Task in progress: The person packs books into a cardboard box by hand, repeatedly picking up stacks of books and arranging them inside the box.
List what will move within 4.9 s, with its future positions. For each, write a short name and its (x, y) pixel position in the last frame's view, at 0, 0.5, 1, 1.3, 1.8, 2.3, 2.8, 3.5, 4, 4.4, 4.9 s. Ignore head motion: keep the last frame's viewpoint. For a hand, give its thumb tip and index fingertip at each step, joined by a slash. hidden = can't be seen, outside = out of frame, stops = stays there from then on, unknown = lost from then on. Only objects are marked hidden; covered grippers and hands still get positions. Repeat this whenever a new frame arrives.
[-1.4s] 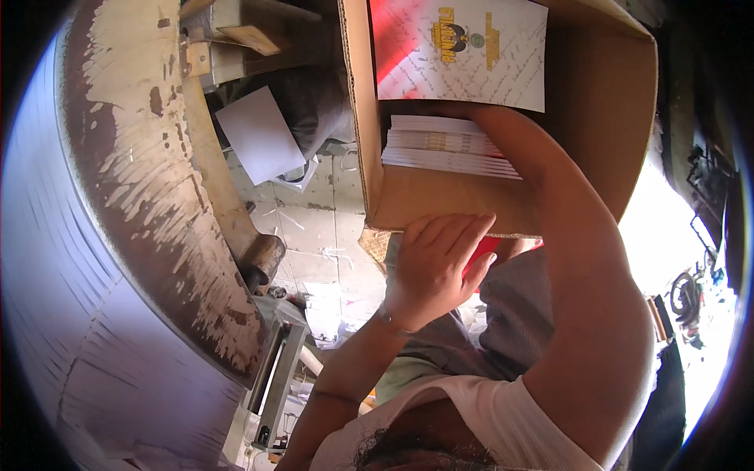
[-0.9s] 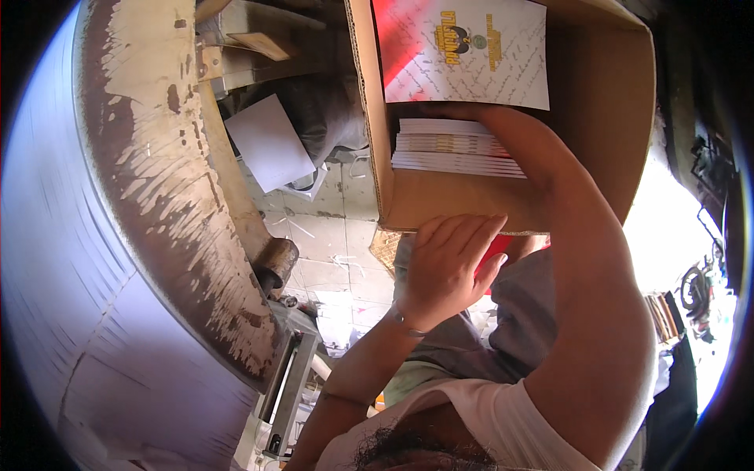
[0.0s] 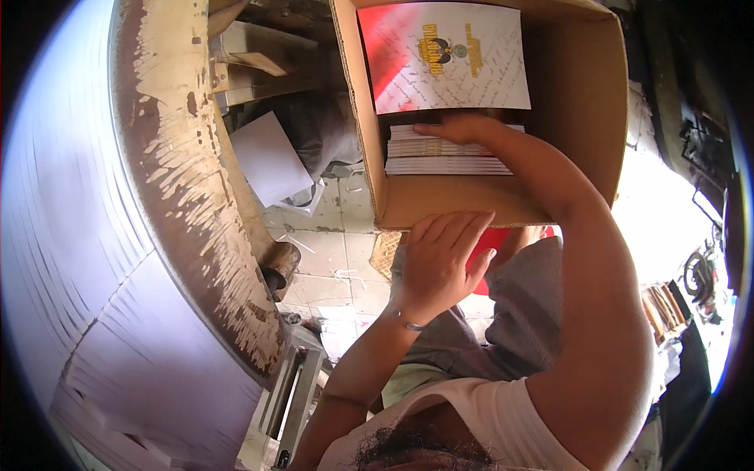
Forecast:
bundle of red and white books: (450, 151) (453, 138) (452, 135) (452, 129) (459, 147) stops
bundle of red and white books: hidden hidden (176, 405) (176, 405) (176, 405) (176, 405) (163, 419) (183, 402) (133, 443) (119, 418) hidden
left hand: (489, 251)/(489, 213) (487, 252)/(486, 215) (448, 301)/(443, 273) (413, 333)/(408, 308) (362, 344)/(351, 322) (186, 389)/(206, 360) (204, 419)/(185, 392) (173, 388)/(159, 379) (161, 388)/(156, 368) (150, 382)/(131, 363) outside
right hand: (414, 134)/(424, 113) (429, 156)/(434, 111) (447, 168)/(430, 115) (463, 151)/(449, 100) (550, 244)/(572, 180) outside/(354, 404) outside (187, 453)/(96, 447) unknown

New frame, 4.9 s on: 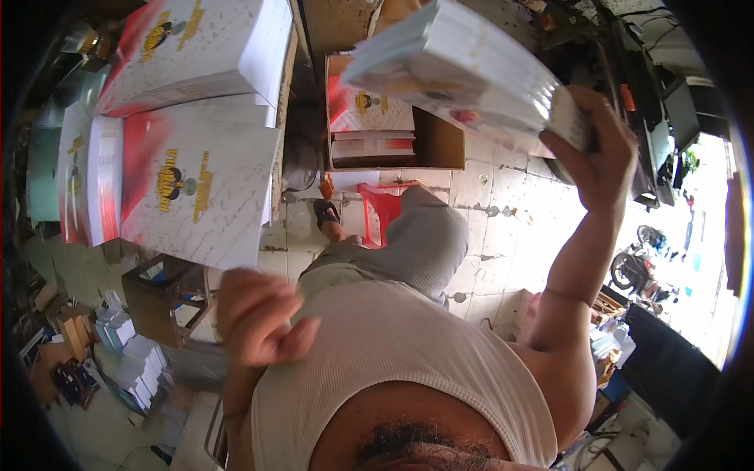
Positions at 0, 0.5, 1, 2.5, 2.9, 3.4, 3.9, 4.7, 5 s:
bundle of red and white books: (465, 77) (466, 119) (493, 139) (375, 168) (379, 176) (376, 179) stops
left hand: (301, 319)/(285, 296) (372, 148)/(367, 134) (352, 162)/(360, 148) (362, 170)/(362, 155) (357, 173)/(364, 164) (357, 174)/(364, 167) (355, 173)/(362, 166) (331, 141)/(320, 146) (343, 139)/(326, 138)
right hand: (546, 131)/(562, 93) (486, 137)/(504, 125) (512, 156)/(532, 150) (384, 170)/(382, 154) (397, 157)/(402, 143) (398, 168)/(404, 145) (398, 167)/(403, 152) (397, 171)/(402, 145) (396, 166)/(404, 141)

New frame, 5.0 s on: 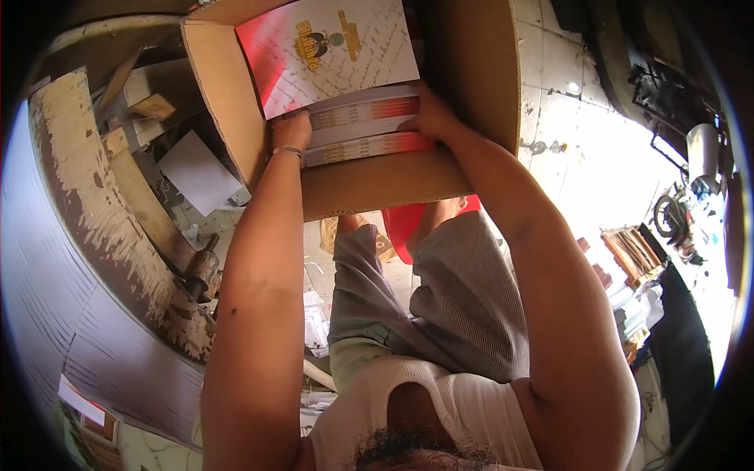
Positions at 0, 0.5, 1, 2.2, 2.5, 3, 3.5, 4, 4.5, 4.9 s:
left hand: (305, 105)/(282, 104) (305, 109)/(288, 113) (317, 100)/(293, 99) (322, 111)/(293, 122) (368, 160)/(357, 157) (362, 150)/(361, 126) (362, 150)/(365, 127) (355, 151)/(356, 131) (358, 153)/(352, 132) (361, 165)/(347, 137)
right hand: (399, 126)/(409, 82) (397, 92)/(403, 87) (394, 89)/(393, 86) (401, 97)/(397, 106) (388, 101)/(382, 105) (409, 155)/(400, 143) (411, 93)/(406, 92) (415, 76)/(404, 77) (408, 73)/(391, 75) (413, 74)/(394, 78)

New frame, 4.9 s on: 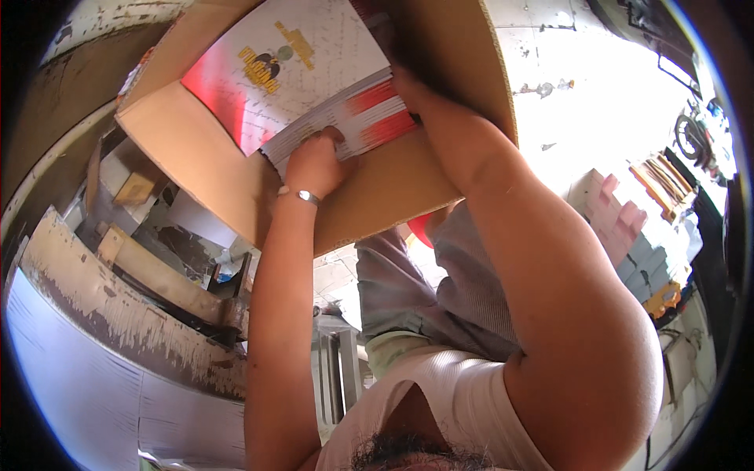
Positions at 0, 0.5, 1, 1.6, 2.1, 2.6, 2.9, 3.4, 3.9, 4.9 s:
left hand: (358, 165)/(336, 139) (399, 132)/(350, 90) (428, 232)/(389, 164) (374, 322)/(353, 295) (347, 338)/(330, 321) (289, 332)/(274, 319) (240, 347)/(234, 333) (292, 325)/(283, 313) (314, 325)/(305, 307) (257, 342)/(251, 320)
right hand: (387, 49)/(370, 59) (394, 35)/(376, 50) (392, 46)/(379, 58) (386, 48)/(382, 56) (415, 115)/(406, 70) (475, 265)/(487, 199) (349, 364)/(317, 333) (336, 352)/(319, 309) (362, 370)/(347, 333) (298, 361)/(268, 311)

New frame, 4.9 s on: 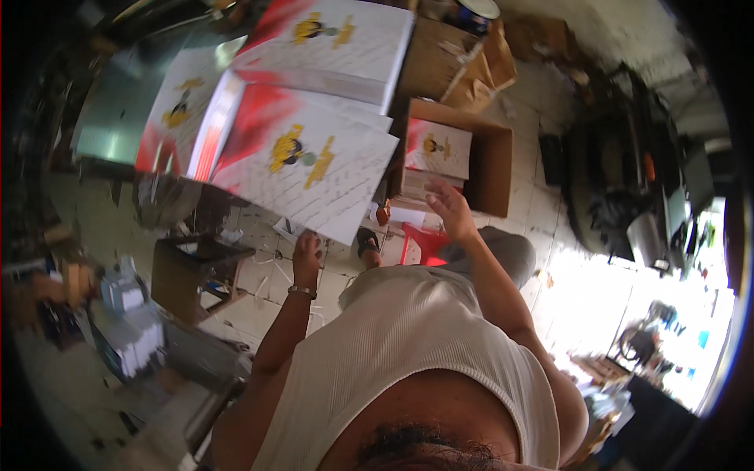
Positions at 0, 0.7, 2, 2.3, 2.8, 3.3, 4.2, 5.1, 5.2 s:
stack of red and white books: (304, 159) (305, 138) (307, 140) (318, 146) (319, 154) (317, 154) (310, 156) (311, 155) (315, 153)
left hand: (314, 236)/(311, 231) (308, 159)/(267, 182) (247, 187)/(245, 183) (257, 199)/(252, 195) (276, 195)/(255, 189) (275, 192)/(256, 184) (269, 191)/(247, 186) (270, 198)/(250, 195) (265, 208)/(252, 201)
right hand: (428, 198)/(430, 178) (379, 155)/(403, 128) (361, 219)/(370, 168) (378, 226)/(376, 173) (413, 182)/(395, 175) (403, 181)/(387, 173) (401, 184)/(386, 175) (404, 191)/(386, 176) (399, 196)/(388, 181)

